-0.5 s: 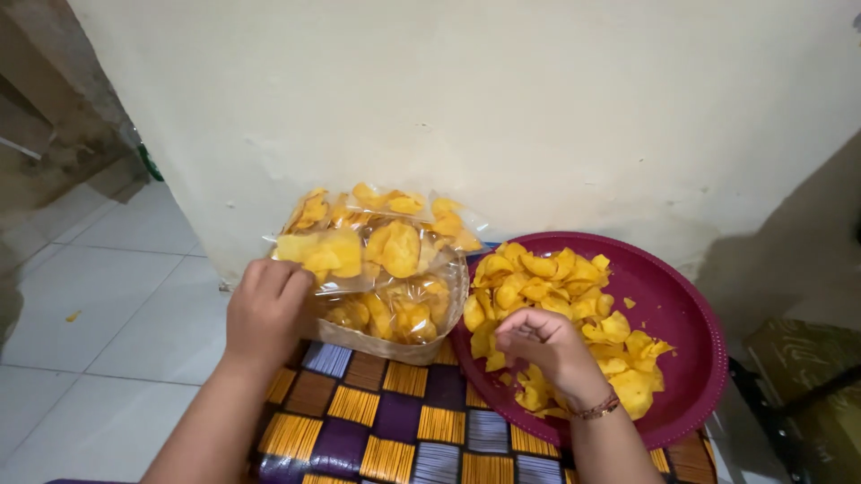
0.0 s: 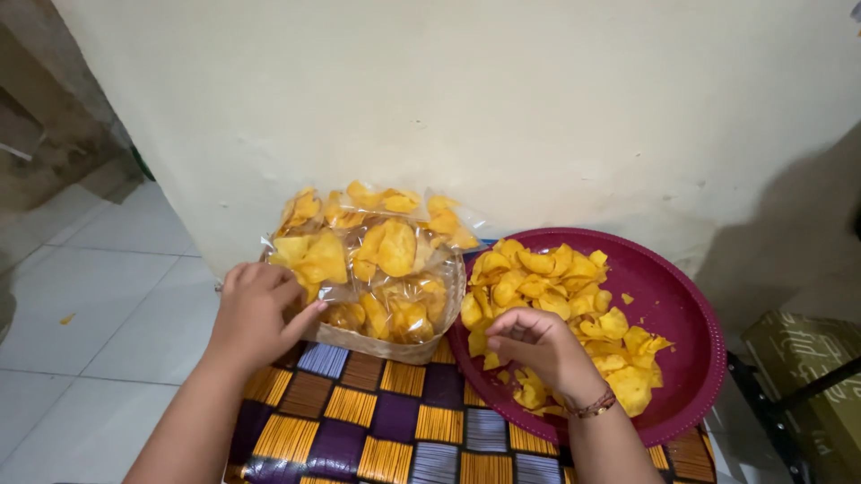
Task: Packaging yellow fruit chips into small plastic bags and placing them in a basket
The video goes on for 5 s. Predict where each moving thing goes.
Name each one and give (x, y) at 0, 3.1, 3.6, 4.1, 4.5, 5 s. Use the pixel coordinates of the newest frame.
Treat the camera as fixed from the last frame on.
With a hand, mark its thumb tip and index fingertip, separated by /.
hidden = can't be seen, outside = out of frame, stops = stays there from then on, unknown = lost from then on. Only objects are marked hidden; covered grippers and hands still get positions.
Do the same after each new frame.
small clear plastic bag: hidden hidden hidden hidden (615, 267) (526, 248)
left hand: (321, 304)/(297, 302) (507, 360)/(502, 356) (505, 359)/(504, 354) (506, 354)/(505, 350) (503, 352)/(503, 339) (510, 301)/(480, 250)

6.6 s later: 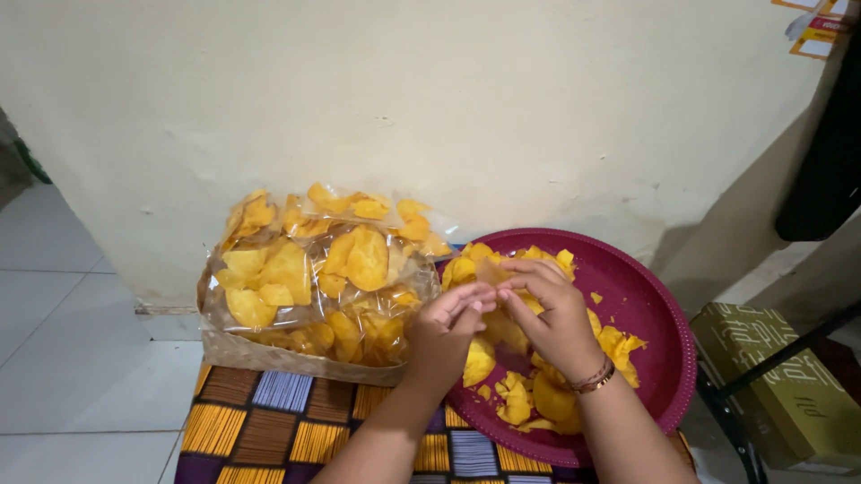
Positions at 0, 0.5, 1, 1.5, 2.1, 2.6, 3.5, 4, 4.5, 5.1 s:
small clear plastic bag: (495, 298) (504, 293) (505, 295) (491, 280) (494, 278) (496, 282) (496, 302) (501, 310) (490, 304) (483, 298)
oval yellow chip: (478, 362) (478, 362) (478, 362) (478, 362) hidden hidden (526, 266) (498, 294) (474, 312) (469, 316)
left hand: (483, 310)/(489, 285) (474, 300)/(467, 299) (472, 296)/(475, 302) (456, 290)/(458, 279) (465, 293)/(460, 281) (463, 293)/(458, 282) (475, 306)/(468, 288) (490, 319)/(478, 289) (473, 308)/(460, 277) (471, 304)/(453, 269)
right hand: (502, 292)/(497, 290) (553, 266)/(544, 269) (545, 268)/(538, 273) (495, 327)/(490, 316) (473, 360)/(471, 338) (493, 359)/(487, 346) (552, 271)/(554, 252) (530, 300)/(533, 288) (554, 289)/(542, 282) (550, 289)/(546, 274)

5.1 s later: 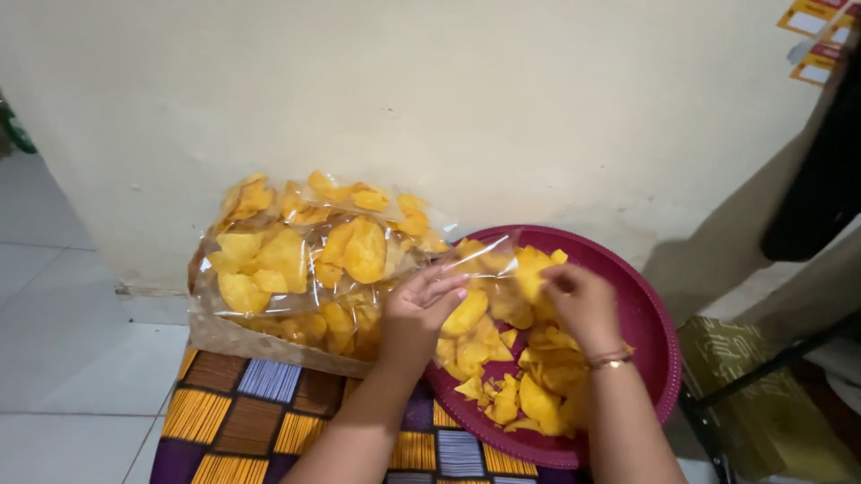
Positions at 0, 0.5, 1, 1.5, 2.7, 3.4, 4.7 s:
small clear plastic bag: (479, 296) (488, 298) (486, 312) (474, 283) (486, 280) (490, 300) (488, 287)
oval yellow chip: (465, 313) (470, 319) (465, 341) hidden hidden hidden hidden
round yellow chip: (533, 276) (509, 275) (474, 293) (451, 271) (455, 278) (471, 289) hidden
left hand: (467, 301)/(450, 265) (476, 306)/(459, 272) (474, 312)/(467, 291) (448, 287)/(444, 275) (452, 290)/(439, 267) (463, 303)/(454, 279) (468, 296)/(458, 270)
right hand: (543, 292)/(541, 276) (526, 287)/(523, 279) (522, 297)/(498, 305) (513, 309)/(505, 302) (552, 287)/(558, 275) (558, 277)/(562, 268) (519, 334)/(510, 326)

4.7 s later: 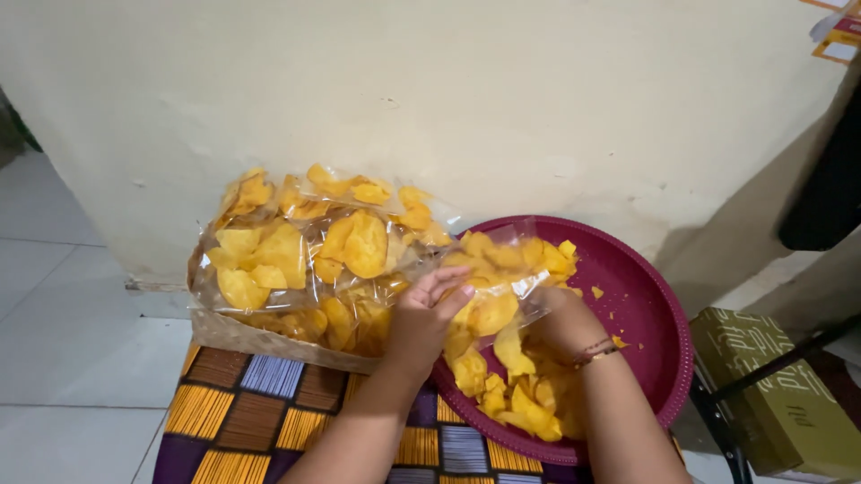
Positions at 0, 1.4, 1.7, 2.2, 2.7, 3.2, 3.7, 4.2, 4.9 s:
small clear plastic bag: (492, 282) (488, 287) (487, 285) (503, 299) (502, 324) (485, 279) (485, 282) (484, 282) (514, 311)
small pointed yellow chip: hidden hidden hidden (560, 268) (489, 287) (437, 254) (443, 259) (445, 259) hidden
small yellow chip piece: hidden hidden hidden hidden hidden hidden hidden (489, 344) (537, 285)
left hand: (472, 292)/(462, 265) (468, 290)/(459, 265) (465, 290)/(457, 263) (476, 302)/(464, 272) (489, 322)/(483, 298) (444, 276)/(438, 262) (451, 281)/(445, 261) (454, 285)/(447, 265) (482, 309)/(472, 286)
right hand: (526, 330)/(516, 321) (468, 381)/(480, 363) (477, 385)/(486, 373) (571, 270)/(579, 263) (517, 308)/(510, 299) (532, 338)/(522, 334) (493, 392)/(491, 381) (506, 354)/(493, 347) (555, 291)/(554, 289)

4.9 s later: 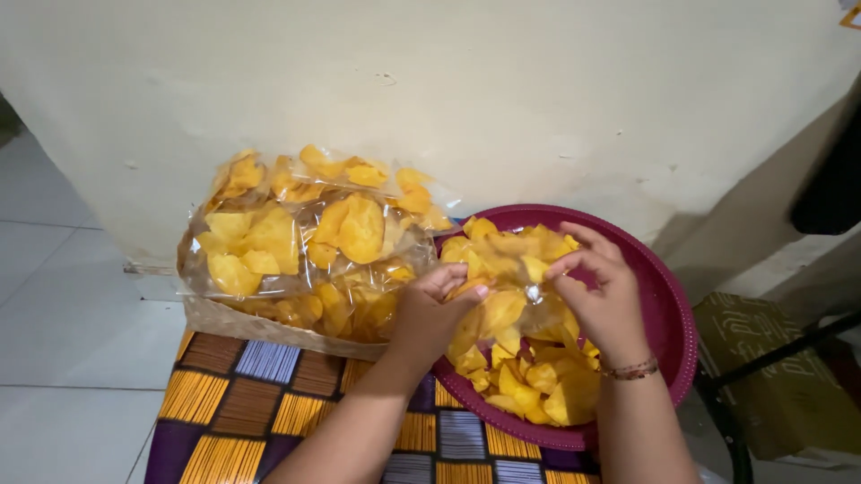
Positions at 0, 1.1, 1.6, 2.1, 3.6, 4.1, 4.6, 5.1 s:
small clear plastic bag: (511, 296) (489, 271) (498, 264) (476, 256) (466, 248) (471, 247) (494, 268) (504, 307)
small rounded yellow chip: hidden hidden hidden hidden hidden hidden (590, 234) (513, 267)
left hand: (478, 293)/(469, 269) (468, 283)/(457, 257) (479, 291)/(456, 265) (464, 277)/(434, 270) (452, 271)/(422, 262) (456, 273)/(426, 262) (483, 295)/(456, 265) (502, 331)/(503, 311)
right hand: (554, 275)/(553, 273) (510, 287)/(506, 292) (571, 242)/(539, 255) (489, 364)/(493, 367) (481, 387)/(453, 363) (466, 355)/(470, 366) (597, 250)/(597, 254) (532, 271)/(523, 266)

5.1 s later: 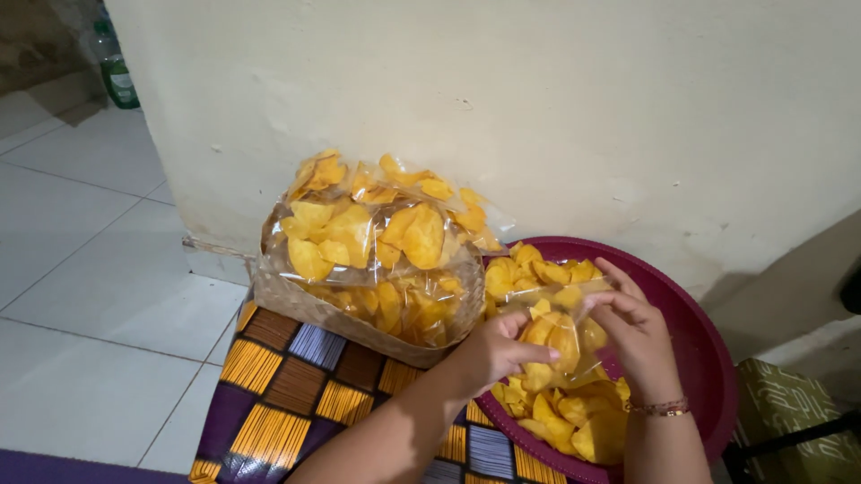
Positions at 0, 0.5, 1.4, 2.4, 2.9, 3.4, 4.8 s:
small clear plastic bag: (560, 333) (550, 299) (527, 272) (540, 285) (558, 302) (558, 306) (565, 336)
left hand: (561, 355)/(559, 337) (537, 329)/(528, 314) (518, 298)/(474, 285) (532, 304)/(500, 303) (551, 334)/(538, 319) (553, 336)/(538, 312) (525, 298)/(539, 283)
right hand: (589, 304)/(581, 297) (604, 294)/(589, 293) (528, 414)/(501, 401) (610, 296)/(613, 284) (636, 293)/(640, 283) (623, 292)/(623, 282) (609, 303)/(596, 284)

